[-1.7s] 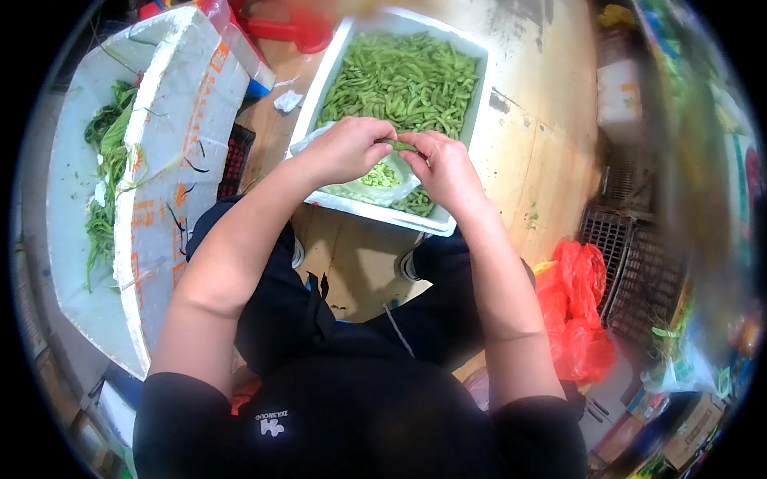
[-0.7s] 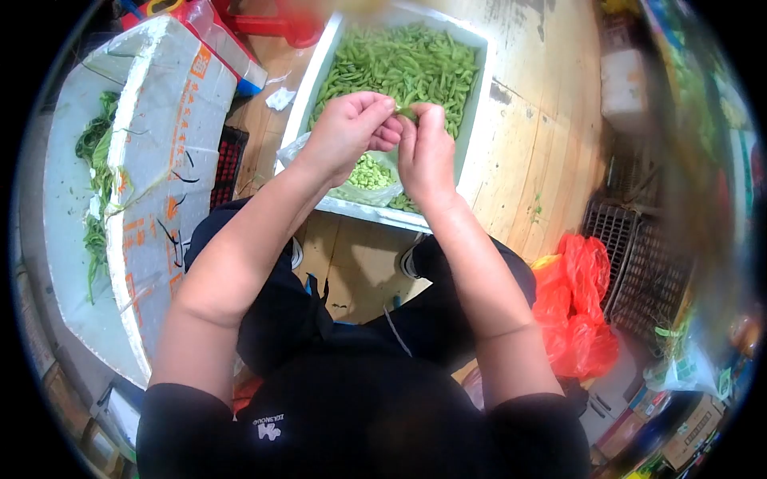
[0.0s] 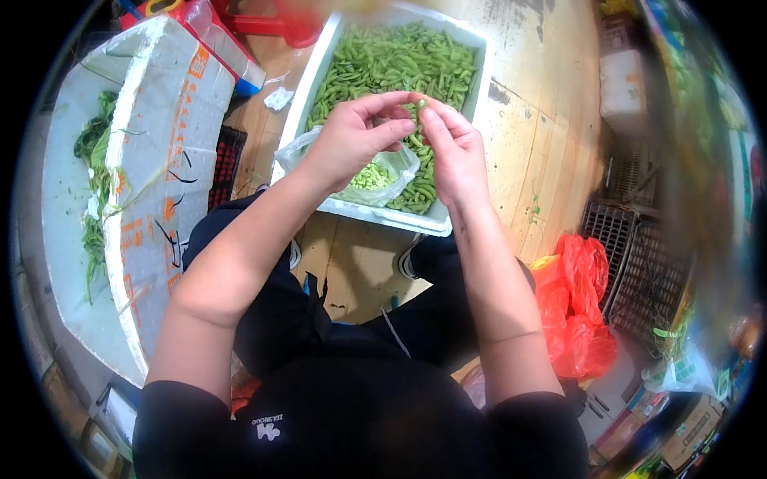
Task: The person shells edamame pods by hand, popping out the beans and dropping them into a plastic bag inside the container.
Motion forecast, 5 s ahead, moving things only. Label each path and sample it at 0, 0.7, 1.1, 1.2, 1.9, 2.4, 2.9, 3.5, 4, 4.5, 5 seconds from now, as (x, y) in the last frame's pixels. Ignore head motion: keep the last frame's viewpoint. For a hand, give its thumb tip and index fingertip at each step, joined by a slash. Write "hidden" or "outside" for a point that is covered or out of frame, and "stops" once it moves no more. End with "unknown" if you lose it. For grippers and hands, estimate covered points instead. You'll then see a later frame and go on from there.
green edamame pod: (418, 108) (410, 113) (412, 119) (413, 119) (414, 118) (413, 116) (399, 119) (372, 111) (206, 44) (294, 85) (375, 134)
left hand: (411, 122)/(417, 102) (407, 129)/(405, 117) (408, 132)/(405, 126) (410, 132)/(405, 128) (411, 128)/(409, 125) (406, 128)/(401, 117) (395, 130)/(395, 124) (378, 114)/(377, 113) (204, 53)/(210, 57) (98, 103)/(101, 99) (366, 115)/(383, 108)
right hand: (426, 111)/(414, 99) (418, 116)/(408, 106) (424, 118)/(408, 109) (425, 119)/(410, 109) (426, 117)/(408, 108) (427, 116)/(417, 101) (407, 135)/(409, 114) (420, 124)/(411, 112) (381, 164)/(372, 154) (399, 155)/(393, 144) (389, 167)/(392, 137)

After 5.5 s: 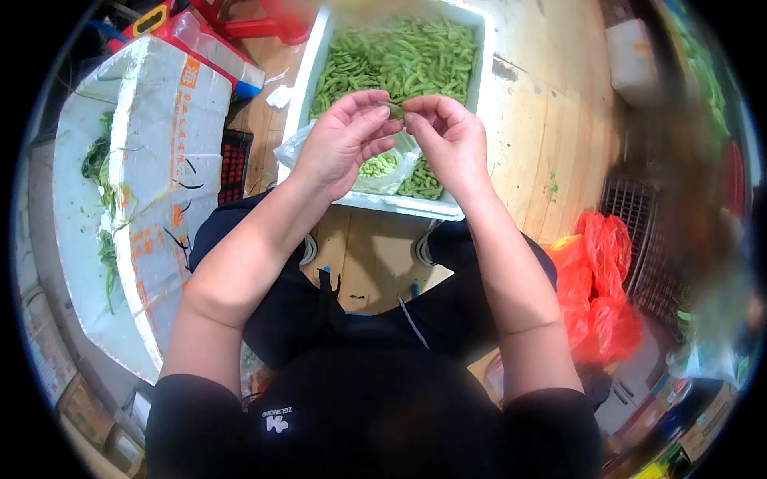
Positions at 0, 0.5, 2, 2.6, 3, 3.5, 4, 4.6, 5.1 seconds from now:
green edamame pod: (394, 111) (393, 106) (389, 110) (390, 109) (397, 116) (396, 107) (397, 118) (404, 128) (394, 118)
left hand: (383, 110)/(385, 96) (381, 109)/(385, 98) (382, 115)/(387, 101) (384, 112)/(389, 101) (391, 123)/(395, 107) (378, 108)/(385, 100) (378, 114)/(385, 105) (389, 125)/(396, 111) (379, 121)/(386, 110)
right hand: (411, 117)/(407, 110) (409, 114)/(406, 108) (413, 120)/(408, 108) (405, 119)/(400, 111) (410, 108)/(399, 109) (409, 106)/(402, 102) (401, 125)/(402, 113) (406, 131)/(409, 122) (395, 130)/(396, 120)

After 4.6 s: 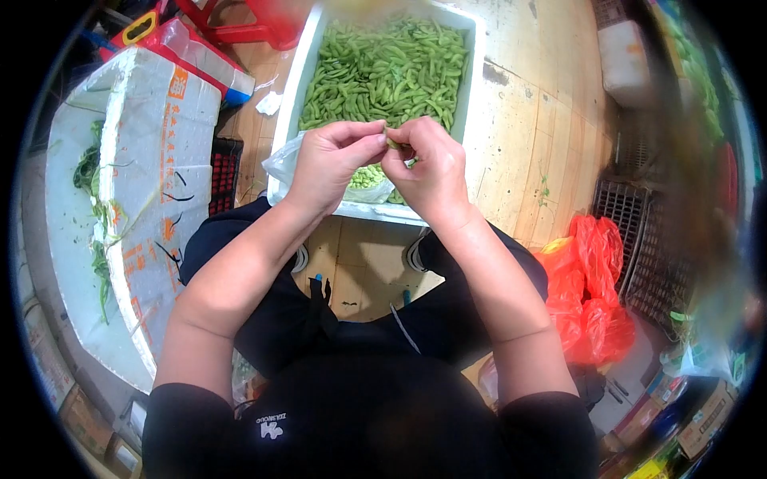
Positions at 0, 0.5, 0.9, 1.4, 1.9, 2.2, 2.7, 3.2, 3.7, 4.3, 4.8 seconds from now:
green edamame pod: (392, 143) (382, 133) (383, 140) (386, 143) (385, 135) (391, 136) (392, 141) (391, 138) (396, 83) hidden hidden
left hand: (377, 139)/(385, 124) (366, 136)/(374, 124) (370, 139)/(375, 127) (372, 144)/(378, 131) (372, 138)/(379, 127) (379, 147)/(387, 127) (380, 146)/(383, 128) (370, 145)/(381, 119) (349, 129)/(364, 127) (339, 167)/(347, 165) (339, 182)/(351, 181)
right hand: (394, 145)/(397, 137) (383, 144)/(384, 134) (383, 146)/(383, 143) (388, 146)/(386, 145) (387, 147)/(388, 135) (395, 146)/(395, 136) (394, 149)/(391, 137) (396, 143)/(394, 136) (397, 91)/(390, 71) (94, 265)/(81, 265) (437, 137)/(433, 134)

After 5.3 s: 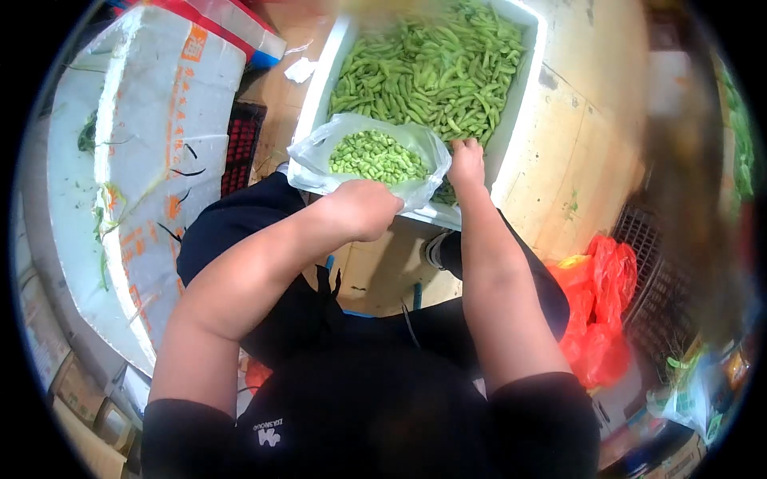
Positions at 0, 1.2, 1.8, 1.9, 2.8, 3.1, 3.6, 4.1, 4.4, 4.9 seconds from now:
green edamame pod: hidden (434, 147) (430, 148) (428, 145) (431, 158) (440, 161) (429, 144) (463, 141) (450, 141) (440, 150)
clear plastic bag of shelled beans: (370, 158) (405, 195) stops
left hand: (378, 219)/(380, 215) (423, 151)/(433, 137) (422, 149)/(423, 156) (421, 143)/(424, 151) (431, 163)/(432, 172) (422, 150)/(430, 180) (405, 136)/(438, 147) (438, 159)/(457, 133) (432, 160)/(448, 143) (438, 170)/(449, 143)
right hand: (459, 154)/(454, 143) (448, 163)/(449, 146) (442, 162)/(447, 164) (440, 158)/(446, 160) (449, 174)/(452, 160) (453, 174)/(452, 162) (513, 141)/(489, 119) (460, 157)/(455, 124) (454, 152)/(443, 119) (449, 155)/(443, 147)

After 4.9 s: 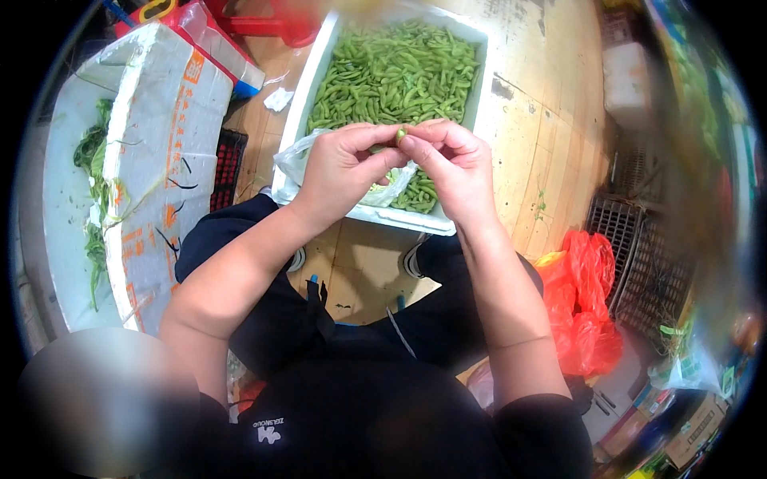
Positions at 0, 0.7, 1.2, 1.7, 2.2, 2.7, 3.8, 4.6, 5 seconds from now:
green edamame pod: (401, 137) (403, 144) (408, 137) (398, 135) (397, 143) (395, 149) hidden (130, 105) (396, 127)
left hand: (402, 152)/(408, 133) (403, 158)/(408, 149) (395, 142)/(405, 133) (388, 143)/(391, 140) (392, 152)/(392, 151) (391, 158)/(389, 160) (366, 122)/(369, 123) (114, 98)/(118, 84) (376, 127)/(383, 115)
right hand: (409, 139)/(404, 134) (415, 142)/(411, 141) (425, 135)/(417, 131) (413, 144)/(406, 129) (412, 152)/(408, 139) (409, 153)/(406, 147) (430, 121)/(418, 110) (417, 139)/(405, 137) (422, 136)/(406, 124)

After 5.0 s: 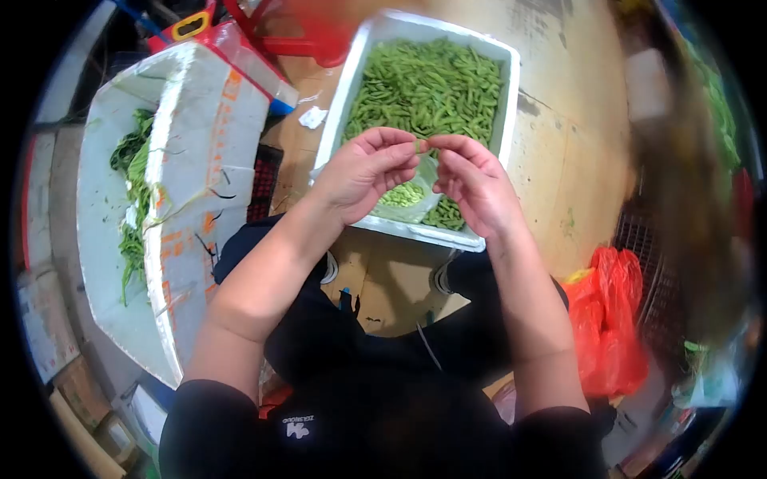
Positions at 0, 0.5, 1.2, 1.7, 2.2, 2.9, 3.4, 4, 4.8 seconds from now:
green edamame pod: (423, 146) (421, 154) (428, 151) (416, 142) (423, 155) (431, 163) (431, 159) (415, 154) (417, 154)
left hand: (405, 146)/(411, 135) (408, 148)/(411, 143) (416, 157)/(422, 144) (400, 142)/(408, 131) (419, 163)/(421, 146) (426, 173)/(428, 161) (420, 160)/(427, 145) (412, 161)/(409, 131) (415, 162)/(413, 139)
right hand: (447, 154)/(432, 143) (432, 159)/(430, 154) (443, 151)/(437, 153) (434, 152)/(428, 145) (430, 160)/(426, 153) (438, 165)/(438, 164) (446, 160)/(441, 155) (428, 167)/(428, 151) (444, 143)/(438, 131)

